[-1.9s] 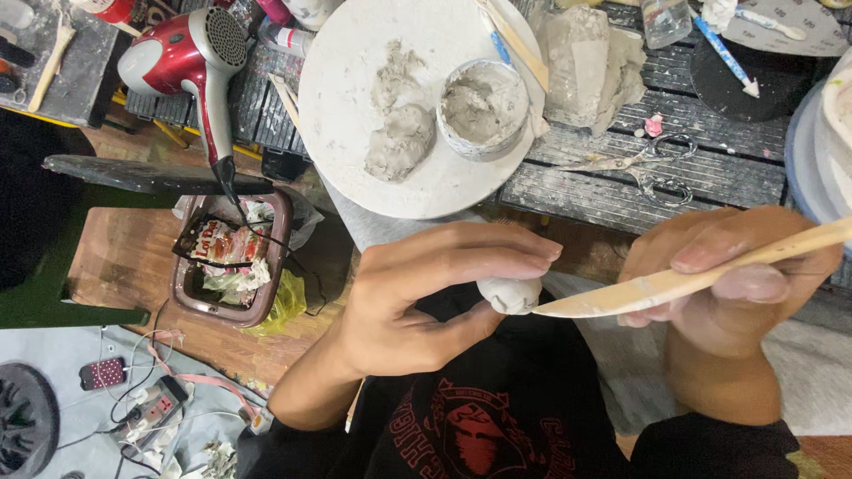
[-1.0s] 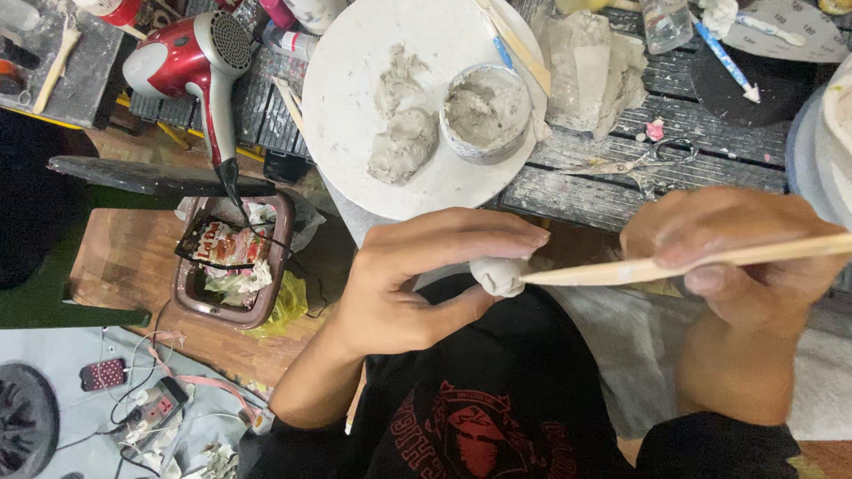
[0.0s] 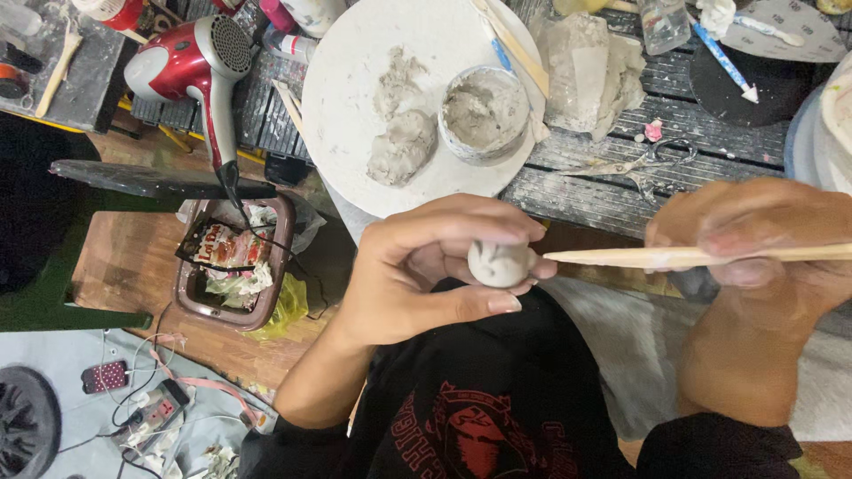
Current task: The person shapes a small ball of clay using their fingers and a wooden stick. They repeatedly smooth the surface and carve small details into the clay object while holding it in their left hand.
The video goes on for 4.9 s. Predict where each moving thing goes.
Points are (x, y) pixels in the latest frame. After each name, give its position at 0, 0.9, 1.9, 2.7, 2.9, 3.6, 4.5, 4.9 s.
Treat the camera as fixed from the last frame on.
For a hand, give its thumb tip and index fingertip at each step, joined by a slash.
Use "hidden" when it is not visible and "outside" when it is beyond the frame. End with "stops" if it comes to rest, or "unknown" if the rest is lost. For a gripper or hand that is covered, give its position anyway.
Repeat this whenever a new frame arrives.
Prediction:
small gray clay ball: (501, 262) (489, 242) (499, 250) (498, 250) (495, 251) (503, 254) (506, 267) (507, 278)
wooden sculpting knife: (706, 255) (661, 301) (687, 305) (675, 318) (670, 318) (695, 312) (683, 367) (690, 345)
left hand: (507, 297)/(517, 243) (500, 270)/(510, 223) (499, 273)/(514, 224) (507, 280)/(519, 237) (508, 280)/(521, 237) (508, 288)/(521, 235) (516, 308)/(515, 274) (517, 321)/(515, 287)
right hand: (737, 267)/(709, 246) (656, 340)/(634, 283) (689, 345)/(662, 301) (666, 360)/(655, 314) (654, 358)/(643, 312) (676, 307)/(659, 325) (654, 371)/(661, 342) (685, 364)/(673, 332)

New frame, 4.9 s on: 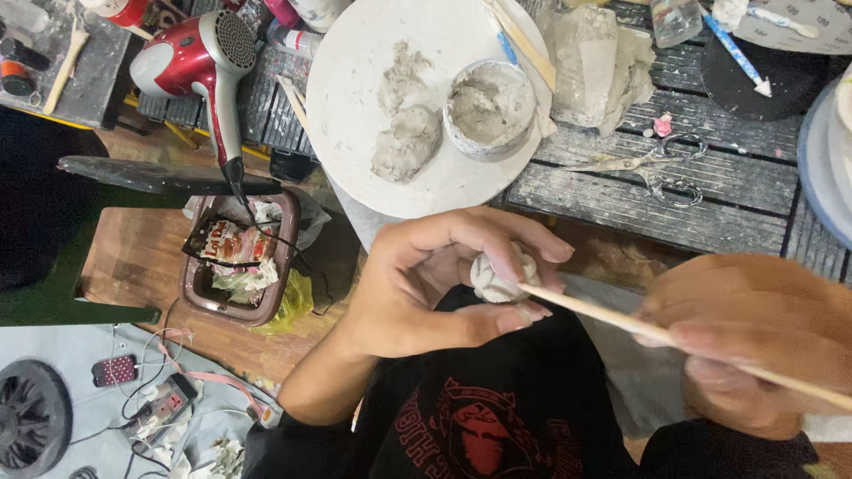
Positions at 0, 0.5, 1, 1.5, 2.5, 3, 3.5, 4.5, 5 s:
small gray clay ball: (501, 277) (501, 284) (505, 281) (511, 277) (551, 274) (550, 277) (544, 279) stops
wooden sculpting knife: (686, 343) (711, 343) (688, 345) (689, 344) (694, 257) (706, 253) (717, 246) (727, 254) (718, 310)
left hand: (511, 320)/(507, 286) (516, 333)/(511, 288) (523, 331)/(513, 293) (532, 320)/(526, 290) (561, 291)/(570, 259) (558, 282)/(558, 267) (545, 266)/(561, 258) (541, 316)/(563, 273) (556, 314)/(567, 272)
right hand: (681, 362)/(669, 331) (755, 359)/(729, 328) (684, 340)/(683, 314) (679, 351)/(663, 319) (687, 240)/(667, 237) (702, 238)/(675, 236) (726, 232)/(693, 229) (756, 239)/(718, 235) (719, 303)/(702, 280)

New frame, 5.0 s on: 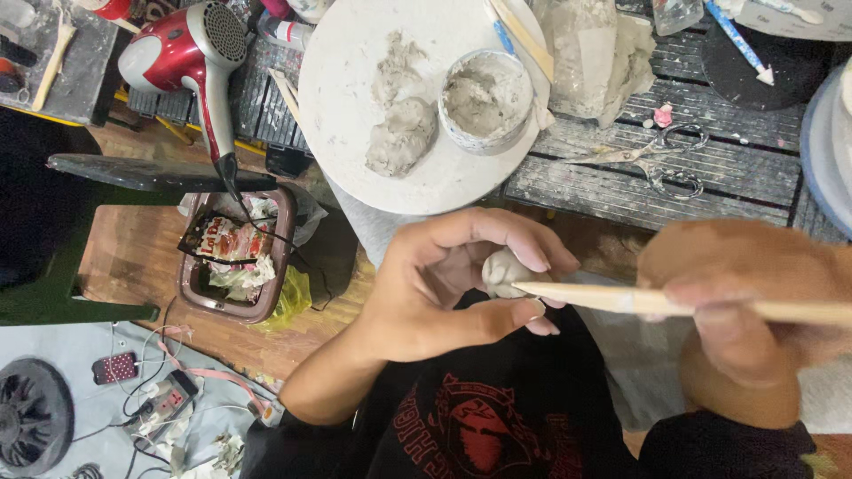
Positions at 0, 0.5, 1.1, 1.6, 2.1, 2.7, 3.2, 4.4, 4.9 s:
small gray clay ball: (511, 274) (500, 296) (508, 302) (494, 302) (503, 261) (513, 281) (509, 273) (441, 261) (411, 267)
wooden sculpting knife: (692, 305) (671, 361) (679, 361) (667, 368) (705, 281) (705, 267) (707, 265) (685, 254) (609, 299)
left hand: (527, 310)/(536, 268) (516, 337)/(523, 291) (533, 354)/(541, 294) (529, 352)/(527, 298) (523, 303)/(531, 234) (539, 323)/(540, 264) (539, 307)/(532, 247) (457, 302)/(453, 248) (423, 307)/(421, 249)
right hand: (693, 297)/(677, 274) (680, 381)/(656, 357) (692, 375)/(669, 348) (695, 384)/(677, 362) (749, 286)/(719, 269) (730, 259)/(702, 244) (735, 258)/(718, 233) (701, 241)/(677, 231) (621, 294)/(623, 268)

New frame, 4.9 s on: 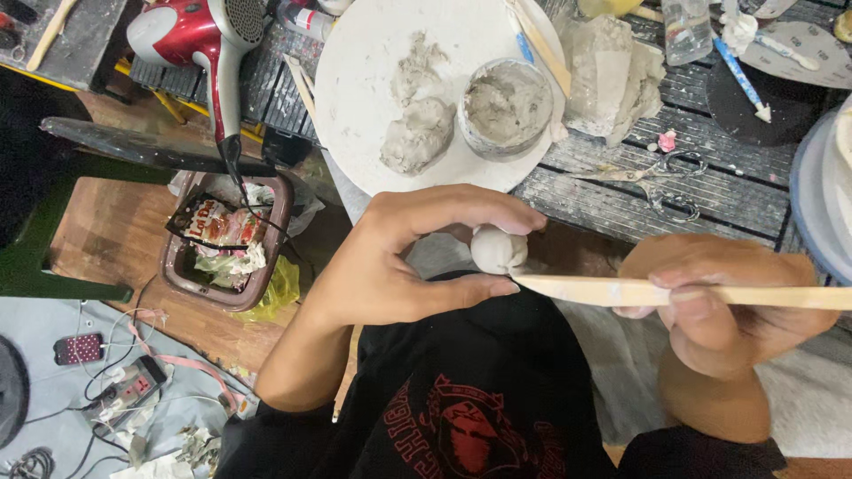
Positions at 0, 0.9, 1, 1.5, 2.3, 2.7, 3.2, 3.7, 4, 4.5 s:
small gray clay ball: (498, 249) (501, 259) (502, 259) (505, 253) (514, 262) (515, 261) (517, 248) (509, 249) (498, 243) (481, 238)
wooden sculpting knife: (683, 294) (683, 300) (687, 300) (695, 272) (700, 291) (685, 283) (695, 301) (619, 330) (606, 327) (640, 344)
left hand: (503, 290)/(516, 231) (506, 300)/(515, 244) (507, 301)/(517, 241) (503, 296)/(516, 231) (507, 301)/(523, 243) (508, 300)/(529, 237) (494, 266)/(540, 216) (494, 270)/(526, 214) (478, 250)/(522, 212) (469, 262)/(495, 209)
right hand: (698, 289)/(697, 266) (692, 291)/(702, 273) (699, 290)/(701, 272) (707, 266)/(689, 251) (722, 285)/(703, 266) (704, 275)/(689, 254) (697, 319)/(700, 280) (601, 355)/(615, 326) (576, 341)/(598, 320) (604, 349)/(618, 332)

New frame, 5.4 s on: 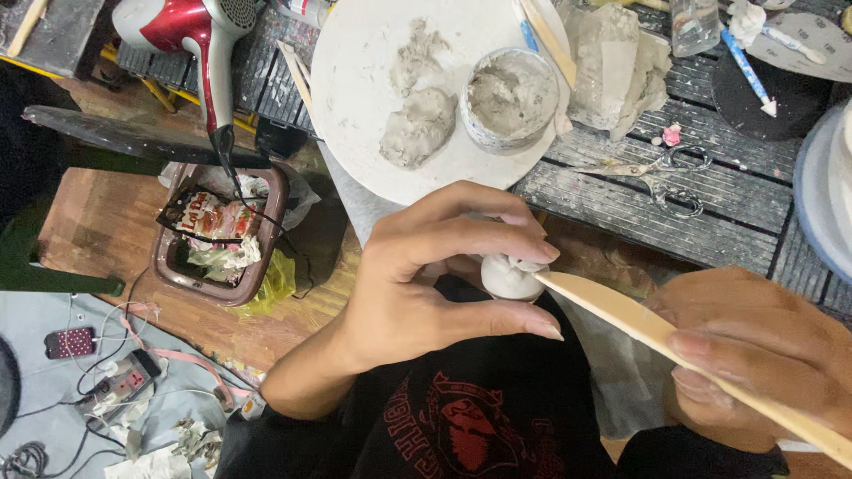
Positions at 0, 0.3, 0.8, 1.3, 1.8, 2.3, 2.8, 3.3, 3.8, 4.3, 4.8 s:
small gray clay ball: (513, 274) (509, 281) (530, 280) (536, 283) (545, 279) (554, 292) (582, 305) (583, 301) (566, 301) (556, 300) (545, 292)
wooden sculpting knife: (692, 353) (691, 349) (695, 352) (694, 356) (697, 352) (719, 365) (702, 357) (747, 343) (734, 341) (721, 331) (725, 317)
left hand: (540, 330)/(536, 258) (533, 334)/(536, 262) (554, 334)/(557, 258) (556, 339)/(561, 266) (547, 323)/(557, 260) (560, 323)/(570, 273) (582, 354)/(600, 264) (587, 367)/(610, 276) (582, 363)/(597, 281) (582, 355)/(586, 274) (581, 339)/(579, 263)
right hand: (682, 364)/(692, 350) (689, 372)/(675, 340) (717, 386)/(691, 349) (737, 383)/(704, 350) (712, 342)/(684, 323) (725, 342)/(680, 349) (713, 348)/(694, 359) (788, 341)/(733, 336) (779, 333)/(743, 311) (767, 339)/(735, 316) (750, 317)/(726, 299)

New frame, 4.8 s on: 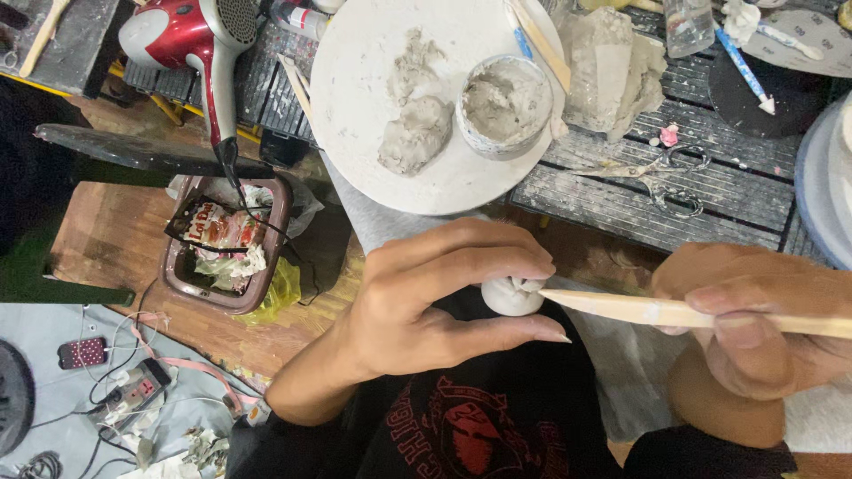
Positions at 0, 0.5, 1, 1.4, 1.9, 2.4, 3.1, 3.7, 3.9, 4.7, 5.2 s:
small gray clay ball: (513, 293) (509, 296) (511, 295) (520, 301) (527, 305) (535, 310) (536, 314) (534, 304) (538, 301) (544, 309) (550, 315)
wooden sculpting knife: (703, 315) (694, 321) (704, 313) (701, 324) (706, 334) (714, 338) (710, 363) (735, 360) (722, 365) stops
left hand: (549, 338)/(542, 263) (549, 338)/(542, 267) (545, 346)/(530, 268) (545, 359)/(543, 273) (548, 356)/(549, 286) (560, 356)/(565, 293) (554, 347)/(563, 289) (548, 359)/(553, 288) (549, 357)/(558, 288) (554, 363)/(562, 295) (561, 370)/(569, 301)
right hand: (726, 315)/(704, 297) (707, 313)/(683, 288) (737, 318)/(710, 296) (699, 327)/(683, 299) (730, 346)/(698, 319) (744, 340)/(717, 320) (748, 375)/(713, 349) (779, 361)/(750, 348) (768, 381)/(734, 354) (787, 385)/(724, 350) (789, 381)/(732, 350)

